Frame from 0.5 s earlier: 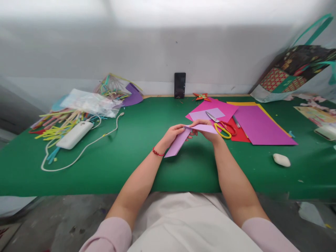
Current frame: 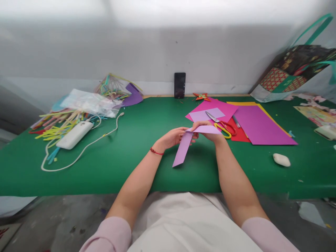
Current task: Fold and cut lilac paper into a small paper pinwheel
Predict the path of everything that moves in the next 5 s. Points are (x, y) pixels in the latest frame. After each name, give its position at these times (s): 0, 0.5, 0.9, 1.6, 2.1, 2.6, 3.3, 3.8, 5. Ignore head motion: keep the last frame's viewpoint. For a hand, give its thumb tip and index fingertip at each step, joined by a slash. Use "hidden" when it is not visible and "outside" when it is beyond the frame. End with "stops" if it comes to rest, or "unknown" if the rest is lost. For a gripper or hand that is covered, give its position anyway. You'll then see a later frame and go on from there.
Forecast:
folded lilac paper: (190, 132) (190, 137) (191, 138) (188, 125) (188, 124) (188, 128) (186, 130) (185, 131) (183, 131)
left hand: (187, 132)/(192, 131) (190, 134)/(197, 138) (192, 135)/(198, 138) (187, 123)/(191, 126) (189, 126)/(192, 127) (189, 127)/(191, 130) (185, 129)/(185, 131) (183, 129)/(184, 132) (182, 128)/(188, 123)
right hand: (194, 129)/(193, 132) (194, 132)/(193, 136) (196, 131)/(196, 135) (189, 122)/(182, 122) (188, 118)/(181, 123) (187, 124)/(183, 122) (185, 124)/(189, 129) (183, 125)/(187, 132) (182, 124)/(179, 129)

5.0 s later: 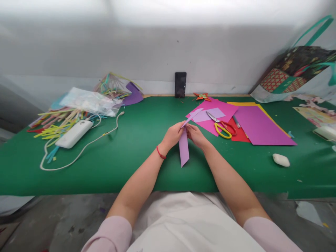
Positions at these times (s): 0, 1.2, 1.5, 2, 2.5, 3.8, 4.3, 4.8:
folded lilac paper: (184, 130) (186, 131) (186, 132) (185, 132) (187, 132) (191, 127) stops
left hand: (183, 128)/(188, 123) (186, 121)/(193, 125) (186, 122)/(190, 129) (184, 126)/(188, 131) (186, 123)/(192, 129) (185, 123)/(186, 131) (191, 125)/(186, 135) (191, 125)/(185, 135)
right hand: (183, 124)/(180, 128) (183, 129)/(182, 131) (183, 130)/(182, 131) (184, 135)/(179, 133) (185, 134)/(182, 134) (187, 121)/(189, 122) stops

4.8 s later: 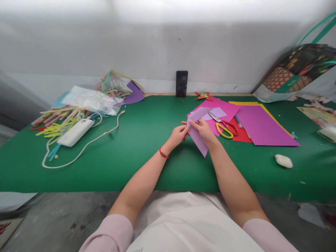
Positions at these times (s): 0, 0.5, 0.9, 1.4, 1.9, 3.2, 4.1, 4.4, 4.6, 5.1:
left hand: (192, 125)/(186, 135) (195, 130)/(190, 138) (195, 129)/(194, 136) (193, 128)/(191, 134) stops
right hand: (188, 121)/(188, 121) (193, 119)/(192, 125) (193, 120)/(191, 120) (193, 119)/(191, 121) (192, 119)/(191, 119) (187, 123)/(187, 121) (188, 129)/(190, 124) stops

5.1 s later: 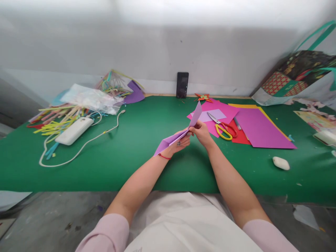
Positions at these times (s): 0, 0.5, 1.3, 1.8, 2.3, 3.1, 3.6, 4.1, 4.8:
right hand: (187, 127)/(190, 128) (189, 121)/(194, 126) (186, 122)/(190, 128) (186, 121)/(191, 135) (186, 123)/(190, 137) (187, 121)/(192, 134) (187, 120)/(194, 133) (186, 121)/(191, 136) (186, 124)/(193, 135)

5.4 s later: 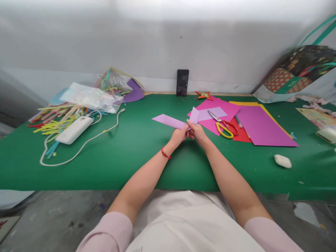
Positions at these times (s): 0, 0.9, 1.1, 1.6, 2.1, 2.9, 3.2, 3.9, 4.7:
left hand: (188, 125)/(187, 137) (187, 124)/(183, 133) (187, 124)/(184, 134) (188, 123)/(184, 131) (189, 122)/(184, 132) (190, 126)/(188, 135) stops

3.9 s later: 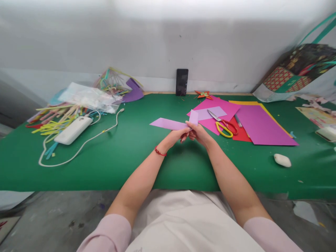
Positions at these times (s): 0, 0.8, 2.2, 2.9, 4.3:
folded lilac paper: (186, 125) (187, 126) (187, 125) (185, 124) (189, 116)
left hand: (190, 128)/(187, 137) (191, 129)/(188, 138) (193, 128)/(190, 137) (188, 126)/(189, 135) (186, 121)/(185, 123)
right hand: (186, 122)/(192, 134) (186, 122)/(191, 132) (190, 116)/(198, 134) (185, 119)/(192, 133) (190, 117)/(188, 117)

